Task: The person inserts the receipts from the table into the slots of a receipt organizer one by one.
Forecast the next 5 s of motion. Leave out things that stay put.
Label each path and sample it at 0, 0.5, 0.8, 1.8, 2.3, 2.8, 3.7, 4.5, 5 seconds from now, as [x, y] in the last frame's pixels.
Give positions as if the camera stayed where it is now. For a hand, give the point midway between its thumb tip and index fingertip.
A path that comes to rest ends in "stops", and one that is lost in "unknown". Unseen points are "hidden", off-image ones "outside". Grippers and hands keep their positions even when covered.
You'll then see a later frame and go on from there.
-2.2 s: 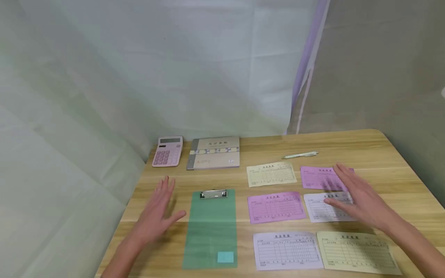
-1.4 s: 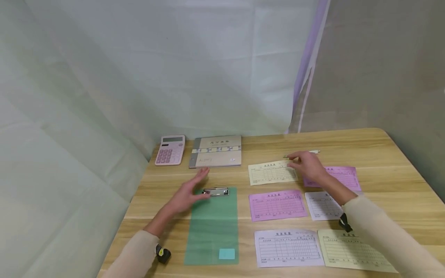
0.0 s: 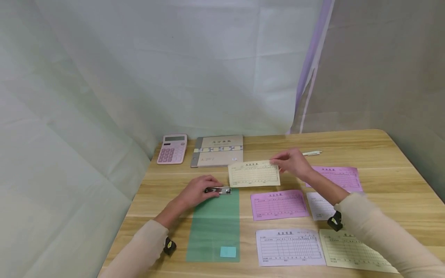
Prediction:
yellow receipt: [254, 174] [233, 192] [224, 209] [216, 209] [217, 204] [216, 205] [216, 207] [213, 217] [213, 217]
right hand: [264, 163] [243, 177] [231, 191] [225, 194] [226, 192] [226, 192] [226, 192] [253, 170] [288, 180]

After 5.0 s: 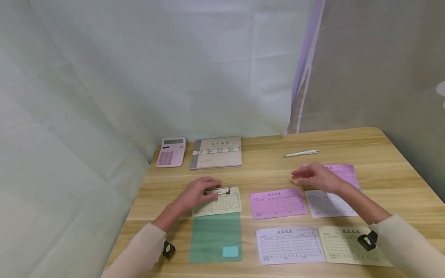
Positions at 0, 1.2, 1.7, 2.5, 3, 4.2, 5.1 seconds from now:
pink receipt: [278, 203] [279, 201] [272, 199] [236, 209] [233, 212] [219, 212] [219, 204]
green clipboard: [216, 224] [216, 224] [216, 224] [215, 229] [215, 234] [216, 232] [215, 225]
right hand: [286, 179] [287, 186] [278, 180] [246, 195] [242, 196] [228, 195] [228, 193]

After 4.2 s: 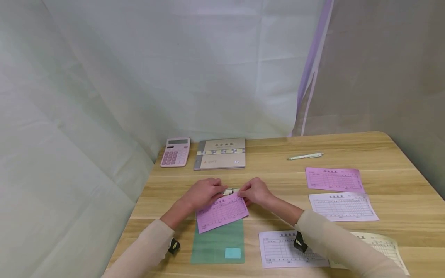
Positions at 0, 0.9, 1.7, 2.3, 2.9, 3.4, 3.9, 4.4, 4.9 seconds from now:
right hand: [231, 196] [231, 194] [231, 193] [230, 191] [231, 190] [233, 189] [265, 178] [296, 209] [303, 228]

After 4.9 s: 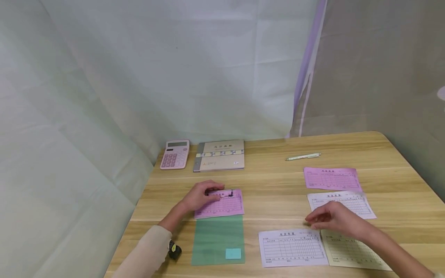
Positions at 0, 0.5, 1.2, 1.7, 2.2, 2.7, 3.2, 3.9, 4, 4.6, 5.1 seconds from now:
white receipt: [293, 247] [293, 248] [274, 227] [264, 219] [259, 209] [257, 208] [238, 206] [228, 212] [225, 213] [221, 212] [221, 207]
right hand: [301, 226] [302, 231] [285, 211] [271, 200] [268, 194] [266, 195] [250, 192] [237, 195] [233, 195] stops

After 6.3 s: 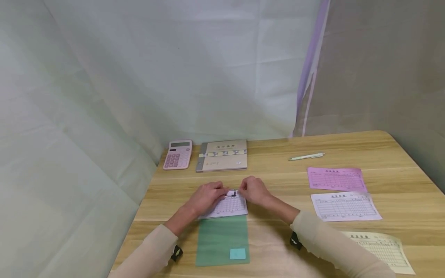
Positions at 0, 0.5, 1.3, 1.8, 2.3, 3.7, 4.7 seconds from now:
pink receipt: [337, 179] [337, 179] [337, 179] [337, 179] [337, 179] [334, 172] [276, 199]
right hand: [232, 192] [232, 193] [247, 173] [303, 157] [347, 163] [348, 159] [283, 183]

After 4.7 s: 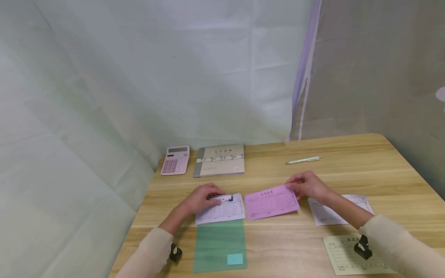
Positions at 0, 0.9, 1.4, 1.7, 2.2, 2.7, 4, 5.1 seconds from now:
pink receipt: [272, 202] [272, 206] [252, 197] [239, 212] [236, 216] [229, 221] [222, 212] [222, 210]
green clipboard: [220, 232] [220, 232] [220, 232] [220, 232] [220, 239] [220, 243] [219, 232] [219, 232]
right hand: [280, 187] [280, 190] [261, 180] [247, 194] [244, 199] [236, 201] [230, 199] [231, 199]

